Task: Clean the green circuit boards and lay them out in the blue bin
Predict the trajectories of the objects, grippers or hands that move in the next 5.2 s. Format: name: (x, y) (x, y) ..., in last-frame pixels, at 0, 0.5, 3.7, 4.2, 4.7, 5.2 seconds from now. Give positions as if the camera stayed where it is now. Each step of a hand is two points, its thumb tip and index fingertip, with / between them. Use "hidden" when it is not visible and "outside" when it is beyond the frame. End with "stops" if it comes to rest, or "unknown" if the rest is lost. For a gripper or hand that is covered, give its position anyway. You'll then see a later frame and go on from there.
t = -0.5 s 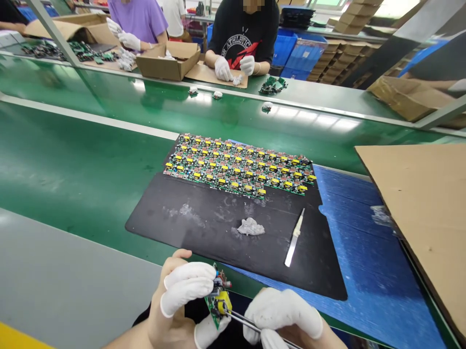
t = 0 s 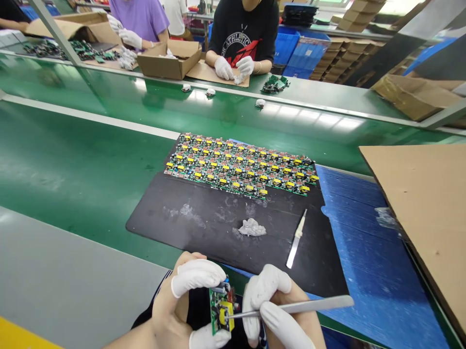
long metal tweezers: (291, 308) hidden (255, 340) (250, 338) (264, 340) (278, 326)
left hand: (229, 332)/(219, 280) (226, 338)/(216, 275) outside/(230, 273) outside/(227, 274) (225, 348)/(229, 280) (218, 329)/(219, 270)

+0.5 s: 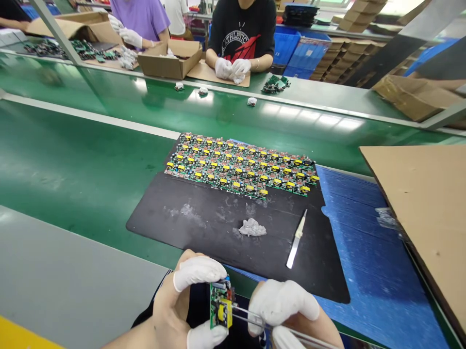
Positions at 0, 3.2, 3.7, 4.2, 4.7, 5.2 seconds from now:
green circuit board with yellow transformer: (221, 304) (225, 309) (224, 310) (227, 313) (223, 300) (220, 286)
long metal tweezers: hidden (255, 340) (250, 338) (264, 340) (279, 326) (293, 249)
left hand: (226, 337)/(216, 275) outside/(231, 273) outside/(228, 274) (226, 348)/(230, 280) (218, 328)/(220, 270) (218, 307)/(214, 262)

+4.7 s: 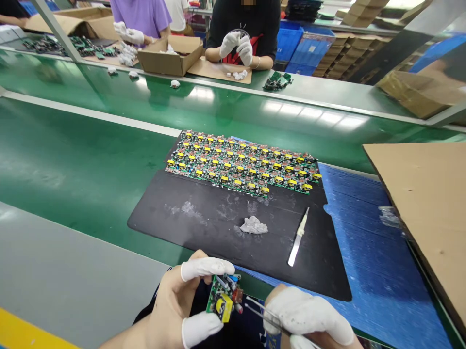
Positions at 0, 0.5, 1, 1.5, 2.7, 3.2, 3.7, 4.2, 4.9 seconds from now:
green circuit board with yellow transformer: (225, 297) (222, 283) (223, 281) (226, 299) (229, 313) (228, 304) (226, 284) (228, 249) (284, 209)
long metal tweezers: (280, 323) (294, 246) (276, 285) (251, 335) hidden hidden hidden (308, 245) (304, 248)
left hand: (220, 325)/(222, 267) (219, 303)/(215, 259) (220, 300)/(214, 262) (214, 318)/(218, 273) (225, 342)/(236, 282) (226, 336)/(231, 278) (212, 302)/(216, 252) (223, 257)/(221, 228) (283, 215)/(280, 204)
right hand: (307, 320)/(277, 323) (266, 226)/(260, 230) unknown

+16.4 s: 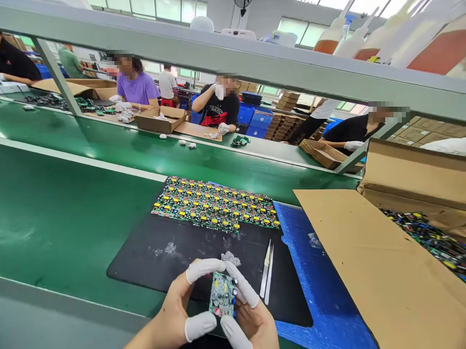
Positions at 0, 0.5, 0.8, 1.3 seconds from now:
long metal tweezers: (269, 275) (269, 275) (269, 275) (282, 283)
green circuit board coated in grey paste: (223, 295) (206, 277) (202, 280) (198, 285)
left hand: (213, 317)/(216, 266) (198, 280)/(201, 254) (188, 276)/(197, 258) (184, 273)/(195, 260)
right hand: (224, 311)/(228, 265) (256, 284)/(250, 265) (291, 276)/(269, 260) (294, 266)/(274, 255)

